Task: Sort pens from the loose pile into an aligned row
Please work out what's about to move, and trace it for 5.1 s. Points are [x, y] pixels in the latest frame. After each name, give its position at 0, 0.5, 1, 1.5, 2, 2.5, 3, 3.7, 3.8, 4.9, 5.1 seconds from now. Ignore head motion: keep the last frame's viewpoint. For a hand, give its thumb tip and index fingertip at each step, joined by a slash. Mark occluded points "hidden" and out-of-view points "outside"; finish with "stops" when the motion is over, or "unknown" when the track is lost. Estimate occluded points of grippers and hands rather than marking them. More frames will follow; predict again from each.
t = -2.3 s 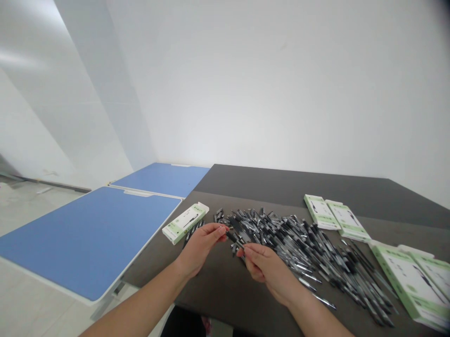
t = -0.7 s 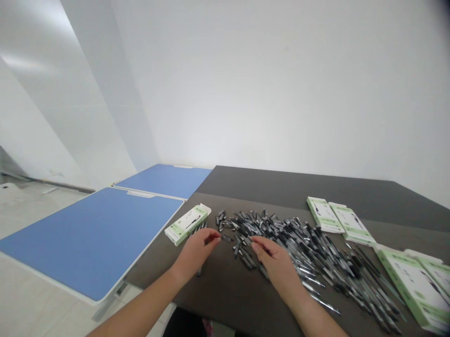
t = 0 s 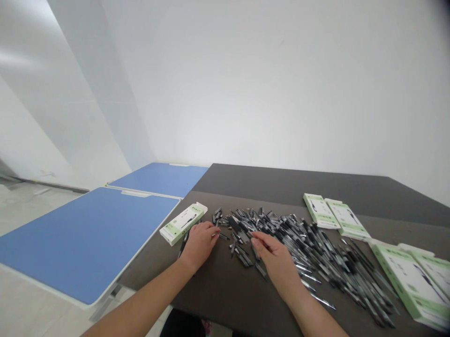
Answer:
black and clear pen: [250, 236] [250, 238] [233, 249] [226, 251] [212, 259] [194, 256] [201, 257] stops
clear pen cap: [224, 237] [219, 224] [219, 242] [215, 243] hidden hidden hidden hidden hidden hidden hidden
left hand: [218, 236]/[222, 234] [218, 229]/[220, 226] [213, 246]/[216, 242] [210, 246]/[215, 235] [197, 268]/[205, 259] [191, 263]/[198, 253] [191, 266]/[198, 258] [190, 268]/[196, 261] [190, 268]/[197, 261] [190, 268]/[196, 262] [189, 266]/[196, 255]
right hand: [254, 240]/[249, 237] [253, 242]/[247, 238] [244, 254]/[236, 253] [241, 256]/[233, 255] [231, 263]/[227, 246] [207, 250]/[210, 247] [264, 221]/[262, 223] [248, 225]/[248, 225] [249, 224]/[250, 225] [251, 221]/[252, 225] [247, 222]/[249, 229]

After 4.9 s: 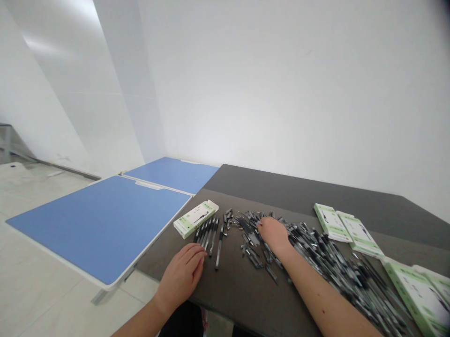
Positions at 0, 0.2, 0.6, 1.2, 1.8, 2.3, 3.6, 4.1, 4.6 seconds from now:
black and clear pen: [259, 227] [260, 223] [252, 245] [250, 249] [251, 246] [255, 244] [249, 246] [248, 249] [246, 256]
thin ink refill: hidden [247, 211] [241, 238] [224, 223] [229, 228] hidden hidden hidden hidden
left hand: [202, 261]/[208, 257] [203, 259]/[210, 250] [236, 231]/[238, 231] [216, 214]/[217, 215] [221, 217]/[221, 220] [227, 232]/[229, 232] [236, 241]/[234, 241] [239, 245]/[237, 246] [239, 245]/[243, 246]
right hand: [261, 224]/[262, 228] [259, 224]/[259, 232] [249, 253]/[250, 262] [251, 251]/[249, 262] [252, 250]/[251, 262] [258, 243]/[253, 252] [253, 250]/[248, 249] [251, 254]/[245, 249] [247, 258]/[240, 268]

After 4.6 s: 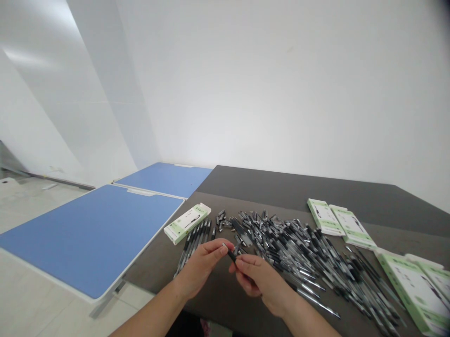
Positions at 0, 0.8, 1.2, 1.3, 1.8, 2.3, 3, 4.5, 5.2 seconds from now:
black and clear pen: [235, 259] [234, 262] [242, 260] [242, 247] [246, 244] [243, 245] [240, 249] [232, 253] [208, 254]
clear pen cap: hidden hidden hidden hidden [220, 221] [227, 224] [233, 237] hidden hidden
left hand: [227, 249]/[232, 249] [229, 248]/[234, 252] [232, 238]/[240, 243] [227, 226]/[235, 227] [221, 225]/[219, 227] [225, 226]/[228, 224] [226, 228]/[229, 226] [207, 266]/[214, 256] [201, 260]/[206, 251]
right hand: [235, 261]/[230, 272] [233, 264]/[229, 272] [240, 253]/[235, 264] [243, 247]/[238, 257] [246, 244]/[240, 252] [239, 248]/[236, 257] [237, 254]/[235, 262] [232, 257]/[228, 263] [217, 244]/[219, 241]

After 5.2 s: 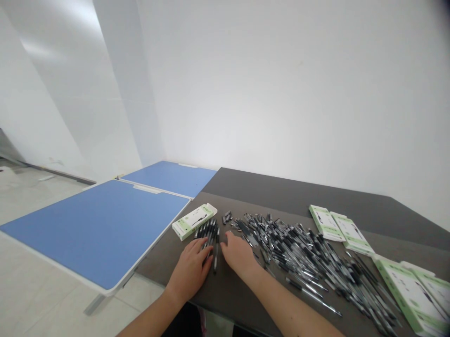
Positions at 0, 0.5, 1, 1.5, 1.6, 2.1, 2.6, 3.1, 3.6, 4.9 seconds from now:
black and clear pen: hidden hidden [289, 242] [257, 226] [257, 224] [273, 220] [249, 230] [242, 226] [248, 220] [240, 249]
thin ink refill: hidden hidden hidden hidden hidden hidden hidden hidden [244, 216] [225, 256]
left hand: [210, 256]/[214, 249] [211, 256]/[214, 250] [210, 256]/[213, 251] [210, 256]/[213, 251] [210, 256]/[214, 251] [210, 257]/[214, 252] [210, 256]/[214, 251] [210, 256]/[214, 251] [208, 256]/[213, 249] [220, 237]/[219, 246]
right hand: [224, 242]/[226, 240] [291, 240]/[292, 246] [292, 243]/[292, 247] [260, 226]/[257, 230] [258, 225]/[256, 229] [270, 223]/[269, 226] [251, 232]/[249, 234] [248, 234]/[246, 234] [250, 230]/[248, 233] [239, 253]/[242, 258]

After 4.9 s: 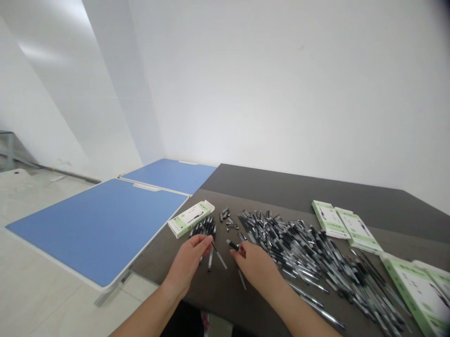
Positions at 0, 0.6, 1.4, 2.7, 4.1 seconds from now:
black and clear pen: [236, 247] [227, 251] [245, 241] [240, 239] [235, 239]
thin ink refill: [219, 256] [204, 233] hidden hidden hidden
left hand: [213, 236]/[213, 245] [194, 225]/[197, 228] [222, 226]/[223, 229] [229, 223]/[229, 226] [232, 229]/[236, 230]
right hand: [235, 252]/[239, 256] [229, 254]/[230, 268] [247, 233]/[241, 245] [239, 241]/[237, 248] [235, 239]/[231, 246]

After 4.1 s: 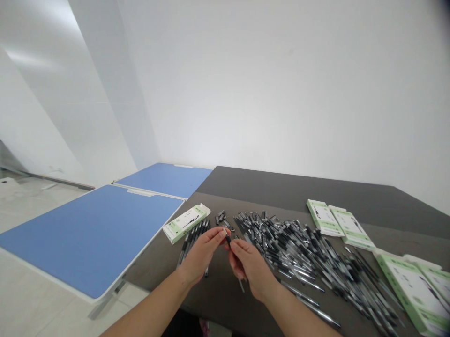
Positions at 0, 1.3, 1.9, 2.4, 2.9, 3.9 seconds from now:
black and clear pen: [230, 242] [232, 237] [243, 230] [237, 233] [233, 240] [235, 239]
clear pen cap: hidden hidden hidden [222, 215] [225, 231] [229, 231]
left hand: [227, 232]/[232, 234] [230, 226]/[234, 231] [231, 230]/[232, 231] [220, 218]/[221, 216] [225, 227]/[224, 229] [230, 224]/[230, 234]
right hand: [230, 243]/[227, 250] [232, 241]/[229, 246] [246, 228]/[242, 232] [236, 237]/[232, 244] [234, 244]/[230, 251] [235, 243]/[228, 246]

